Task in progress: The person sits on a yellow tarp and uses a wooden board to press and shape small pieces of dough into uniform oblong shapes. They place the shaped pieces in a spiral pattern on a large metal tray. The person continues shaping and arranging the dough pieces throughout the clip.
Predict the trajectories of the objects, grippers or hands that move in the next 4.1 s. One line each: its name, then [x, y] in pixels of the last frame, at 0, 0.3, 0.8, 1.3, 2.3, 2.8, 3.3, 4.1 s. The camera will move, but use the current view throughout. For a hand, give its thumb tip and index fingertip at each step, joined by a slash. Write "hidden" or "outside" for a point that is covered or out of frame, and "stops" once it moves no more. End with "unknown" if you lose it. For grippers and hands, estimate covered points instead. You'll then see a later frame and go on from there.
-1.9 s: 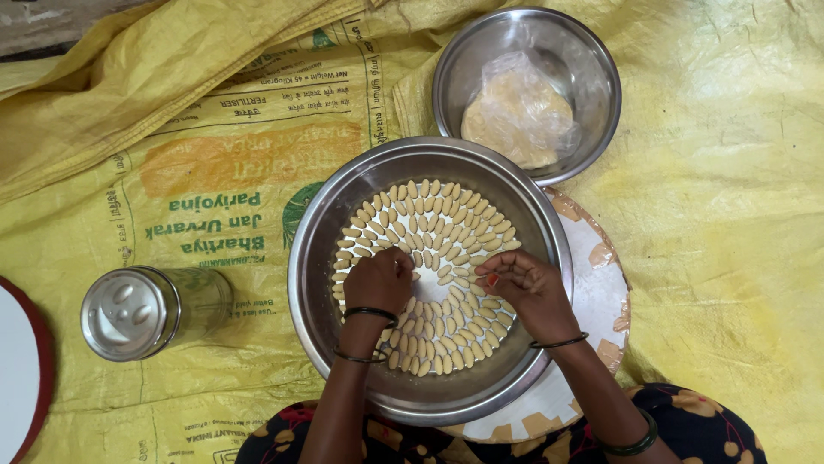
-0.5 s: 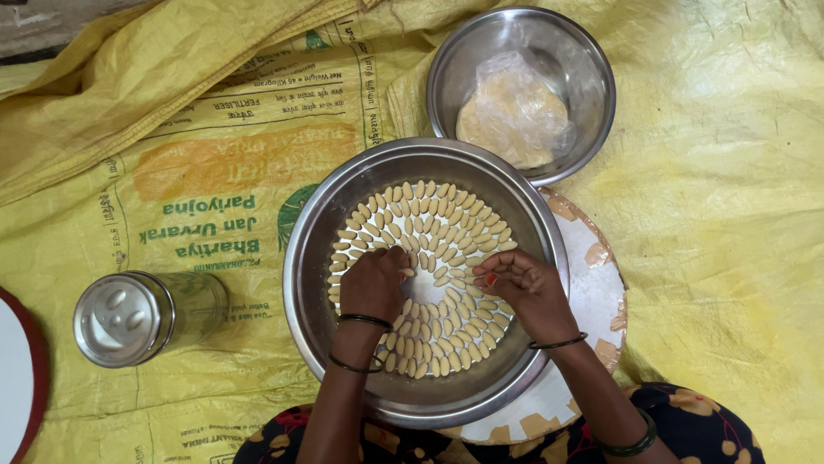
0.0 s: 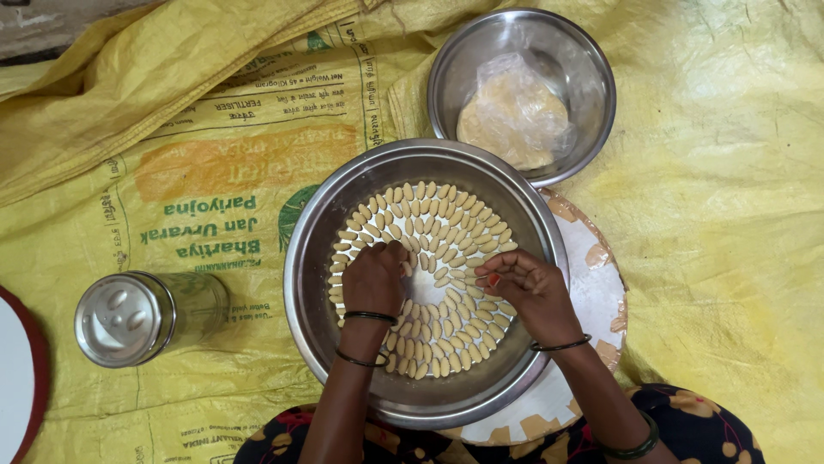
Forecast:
left hand: [397, 266]/[400, 263] [405, 273]/[403, 260] [415, 282]/[408, 270] [421, 281]/[414, 264] [419, 258]/[416, 245] [423, 260]/[422, 249] [425, 281]/[420, 268] [482, 288]/[486, 274]
right hand: [494, 278]/[485, 269] [495, 279]/[485, 268] [510, 275]/[504, 265] [581, 293]/[592, 286] [550, 305]/[550, 283] [585, 291]/[590, 272] [569, 281]/[566, 280] [514, 275]/[513, 260]

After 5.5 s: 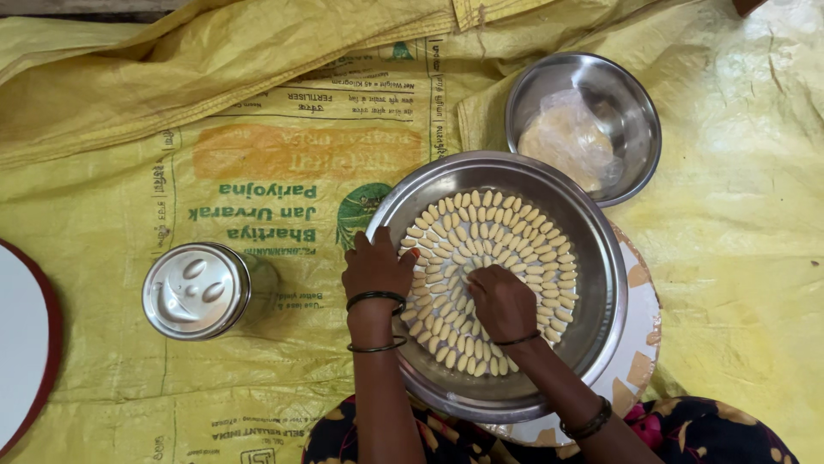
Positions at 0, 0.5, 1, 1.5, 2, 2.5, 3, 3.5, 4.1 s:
large steel tray of shaped dough: [492, 285] [492, 285] [495, 289] [428, 261] [354, 186] [343, 179] [350, 183] stops
steel bowl: [583, 129] [583, 129] [583, 129] [583, 129] [583, 129] [583, 129] [593, 133] [546, 221] [530, 285]
dough lump in clear plastic wrap: [568, 143] [568, 143] [568, 143] [568, 143] [568, 143] [568, 143] [568, 143] [537, 222] [523, 278]
left hand: [416, 254]/[384, 232] [419, 251]/[386, 229] [414, 243]/[372, 219] [366, 212]/[312, 183] [359, 211]/[330, 184] [420, 234]/[398, 196] [442, 239]/[423, 203] [449, 231]/[420, 182] [494, 246]/[504, 216]
right hand: [471, 286]/[473, 278] [476, 277]/[480, 264] [586, 337]/[586, 333] [507, 314]/[508, 298] [418, 246]/[422, 244] [511, 230]/[517, 202] [566, 197]/[566, 198] [524, 301]/[522, 301] [521, 300]/[523, 264]

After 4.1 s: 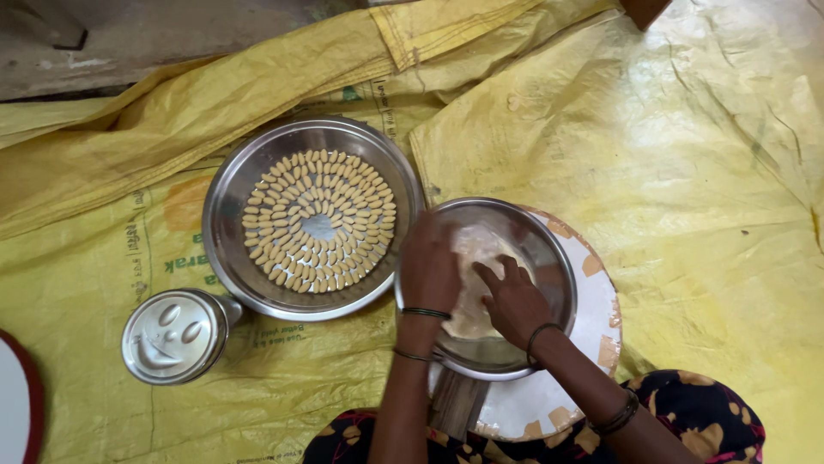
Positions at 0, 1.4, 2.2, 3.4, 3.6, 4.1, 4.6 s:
left hand: [449, 254]/[453, 226] [479, 306]/[470, 253] [475, 312]/[471, 247] [478, 306]/[476, 245] [476, 305]/[476, 245] [477, 303]/[478, 245] [480, 280]/[477, 244]
right hand: [485, 300]/[480, 268] [478, 295]/[483, 275] [478, 282]/[483, 275] [501, 275]/[491, 262] [492, 276]/[489, 265] [501, 269]/[502, 264] [521, 248]/[507, 241]

